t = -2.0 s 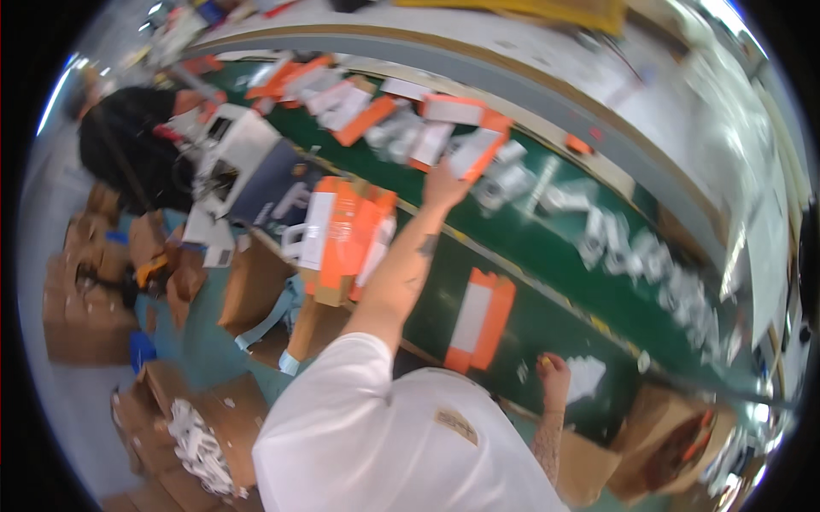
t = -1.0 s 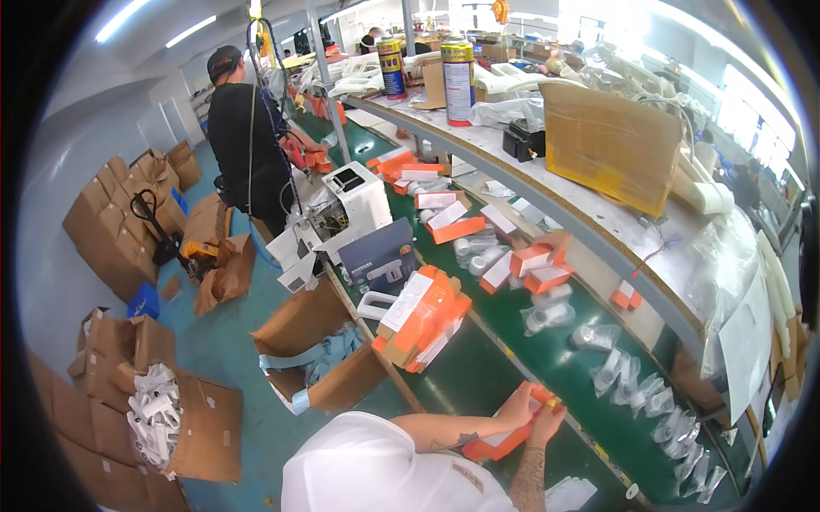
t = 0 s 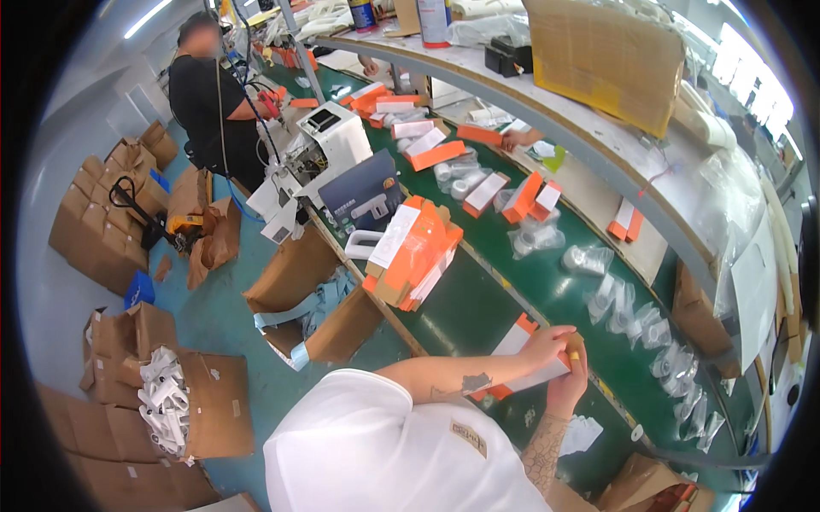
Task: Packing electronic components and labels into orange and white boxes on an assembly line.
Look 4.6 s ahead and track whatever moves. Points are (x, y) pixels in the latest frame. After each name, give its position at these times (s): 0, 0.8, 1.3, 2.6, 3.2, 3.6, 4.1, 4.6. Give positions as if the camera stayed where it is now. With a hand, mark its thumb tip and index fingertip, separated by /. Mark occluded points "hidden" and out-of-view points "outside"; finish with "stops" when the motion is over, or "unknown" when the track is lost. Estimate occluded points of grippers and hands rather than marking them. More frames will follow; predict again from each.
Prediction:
orange and white box: (536, 369) (566, 367) (565, 368) (546, 364) (523, 367) (543, 271) (516, 190) (516, 190)
orange and white box: (515, 339) (515, 339) (515, 339) (515, 339) (515, 339) (515, 339) (510, 371) (521, 365)
left hand: (563, 342)/(574, 331) (574, 343)/(581, 341) (569, 335)/(573, 343) (513, 378)/(533, 351) (486, 376)/(514, 352) (520, 284)/(528, 260) (522, 342)/(516, 335) (549, 334)/(545, 334)
right hand: (579, 354)/(578, 338) (584, 366)/(590, 354) (580, 364)/(588, 352) (578, 441)/(583, 437) (545, 375)/(544, 373) (582, 360)/(585, 354) (538, 344)/(548, 351) (564, 358)/(568, 357)

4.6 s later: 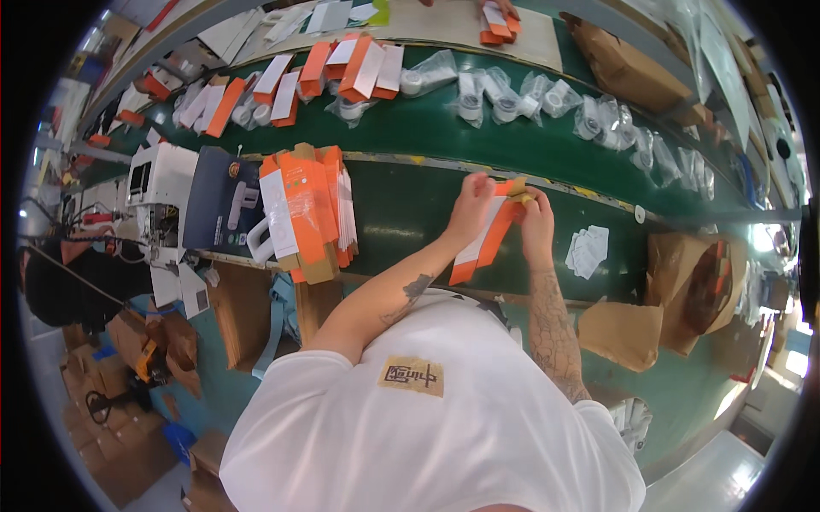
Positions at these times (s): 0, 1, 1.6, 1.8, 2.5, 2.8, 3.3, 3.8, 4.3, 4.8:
orange and white box: (486, 230) (501, 252) (504, 229) (497, 217) (480, 223) (457, 231) (486, 226) (416, 133) (398, 68) (398, 68)
stack of flat orange box blanks: (297, 211) (297, 211) (297, 211) (297, 211) (297, 211) (297, 211) (297, 211) (297, 211) (320, 211) (426, 211)
left hand: (491, 183)/(486, 183) (517, 215)/(522, 189) (504, 215)/(511, 205) (490, 205)/(506, 179) (457, 209)/(468, 211) (440, 253)/(445, 210) (459, 255)/(466, 208) (415, 151)/(395, 109) (302, 181)/(302, 184) (420, 180)/(387, 181)
right hand: (523, 194)/(525, 188) (532, 224)/(539, 199) (525, 220)/(525, 202) (507, 211)/(514, 184) (509, 208)/(508, 195) (586, 268)/(592, 262) (512, 218)/(511, 216) (527, 161)/(518, 153) (377, 218)/(384, 199) (424, 215)/(445, 180)

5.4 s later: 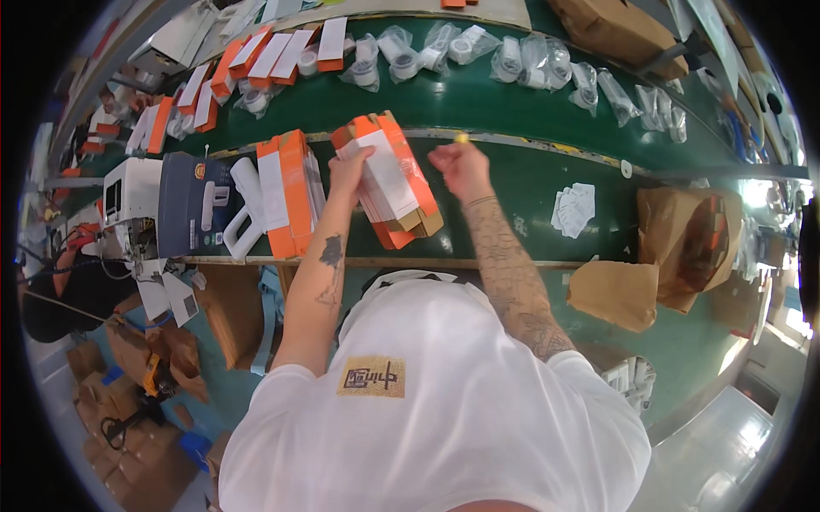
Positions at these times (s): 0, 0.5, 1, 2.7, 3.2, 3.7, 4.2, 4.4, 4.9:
stack of flat orange box blanks: (388, 179) (404, 179) (414, 194) (389, 168) (413, 151) (416, 177) (358, 171) (390, 179) (396, 177)
stack of flat orange box blanks: hidden hidden hidden hidden hidden (497, 125) (489, 175) (479, 187) (469, 193)
left hand: (369, 148)/(350, 152) (389, 141)/(366, 144) (394, 155)/(379, 158) (349, 149)/(366, 138) (346, 133)/(372, 112) (364, 148)/(391, 131) (379, 139)/(365, 117) (427, 166)/(418, 128) (464, 160)/(436, 157)
right hand: (453, 140)/(449, 138) (408, 171)/(400, 162) (422, 186)/(418, 182) (527, 287)/(543, 261) (461, 214)/(464, 190) (517, 224)/(524, 192) (505, 231)/(498, 215) (486, 244)/(478, 234) (488, 165)/(504, 156)

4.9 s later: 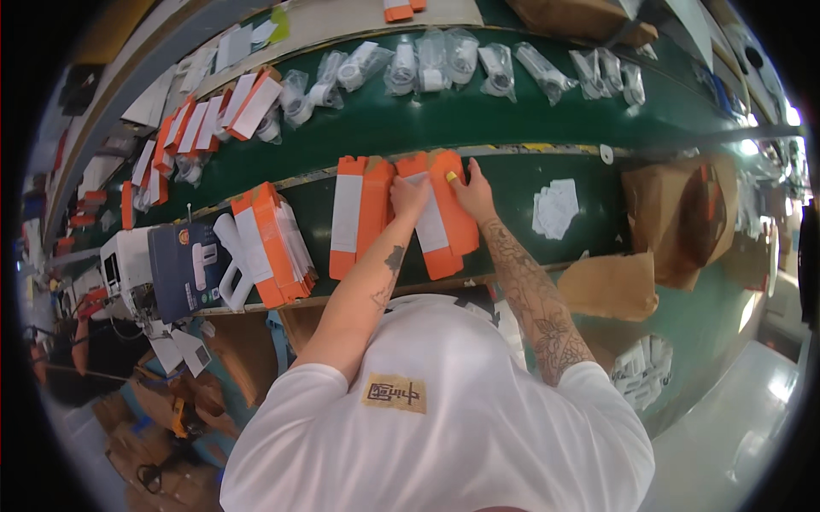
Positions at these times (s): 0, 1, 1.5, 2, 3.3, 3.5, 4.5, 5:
stack of flat orange box blanks: (437, 211) (463, 245) stops
orange and white box: hidden (438, 222) (480, 194) (569, 199) (329, 102) (290, 87) stops
orange and white box: hidden hidden hidden hidden hidden (443, 211) (477, 201) (494, 191)
left hand: (427, 178)/(401, 178) (462, 168)/(462, 144) (455, 179)/(464, 151) (439, 172)/(466, 173) (347, 140)/(312, 126) (438, 187)/(409, 171) (461, 179)/(471, 153) (476, 173)/(481, 153)
right hand: (451, 179)/(468, 165) (491, 161)/(480, 146) (475, 177)/(469, 160) (467, 206)/(462, 187) (476, 174)/(484, 156) (456, 188)/(473, 169) (497, 183)/(489, 163) (512, 189)/(517, 172)

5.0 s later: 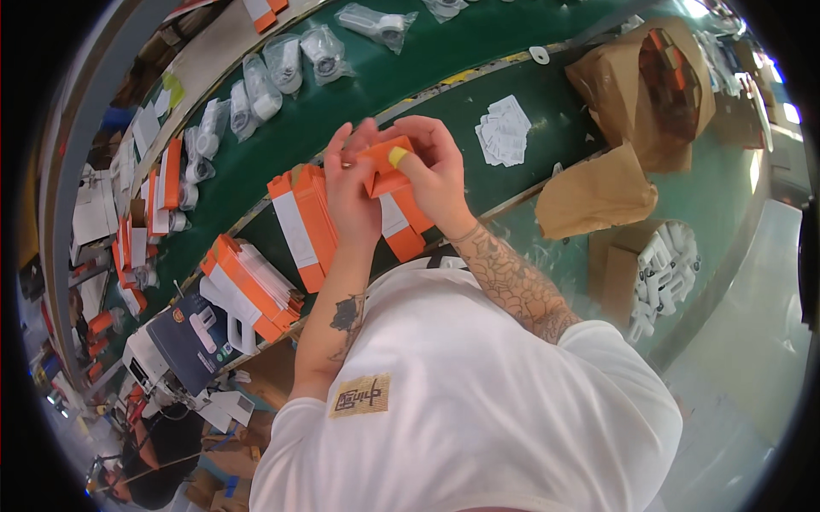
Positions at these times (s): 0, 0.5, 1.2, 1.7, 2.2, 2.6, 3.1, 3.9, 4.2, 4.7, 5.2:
orange and white box: (388, 166) (380, 184) (298, 181) (179, 124) stops
orange and white box: hidden hidden hidden (371, 194) (360, 199) (404, 182) (500, 143) (399, 172) (192, 162) (182, 185) (182, 185)
orange and white box: hidden hidden hidden hidden hidden hidden hidden hidden hidden (406, 179) (421, 165)
left hand: (362, 158)/(360, 133) (384, 201)/(364, 171) (316, 202)/(279, 178) (373, 162)/(342, 158) (380, 155)/(367, 135) (389, 169)/(390, 154) (385, 162)/(395, 152) (389, 218)/(359, 179) (268, 170)/(238, 174) (393, 152)/(382, 152) (394, 144)/(390, 125)
right hand: (400, 157)/(395, 138) (511, 150)/(515, 140) (393, 90)/(380, 85) (390, 148)/(400, 130) (399, 153)/(396, 126) (426, 152)/(406, 145) (437, 146)/(422, 130) (416, 157)/(408, 155) (398, 122)/(400, 109) (411, 127)/(424, 119) (424, 136)/(421, 112)

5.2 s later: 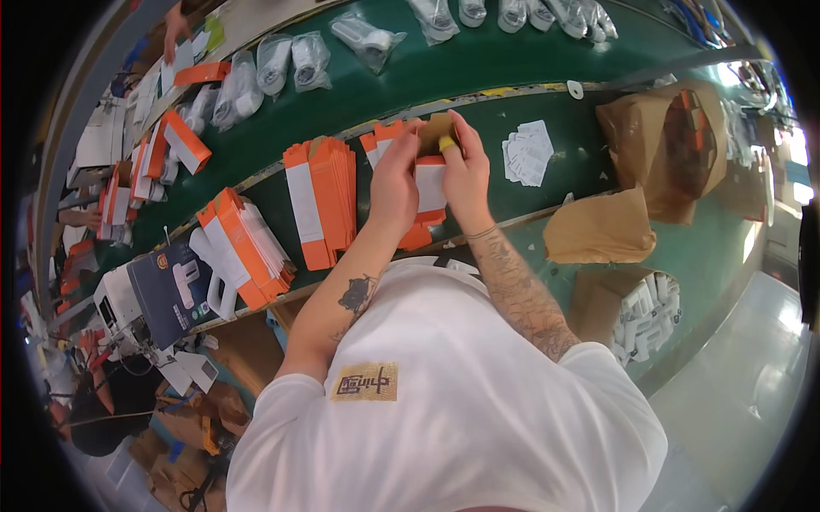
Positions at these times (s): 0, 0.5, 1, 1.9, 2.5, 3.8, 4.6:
orange and white box: (433, 169) (432, 157) (411, 148) (233, 116) (233, 160) stops
orange and white box: hidden hidden hidden hidden (425, 170) (405, 149) (275, 114)
left hand: (412, 143)/(412, 122) (424, 149)/(430, 126) (410, 182)/(410, 160) (290, 143)/(281, 144) (415, 140)/(405, 133) (414, 176)/(410, 149) (288, 145)/(255, 132)
right hand: (443, 141)/(446, 116) (447, 149)/(439, 138) (517, 150)/(531, 136) (435, 116)/(438, 106) (443, 128)/(445, 120) (526, 153)/(536, 141) (466, 93)/(451, 81)

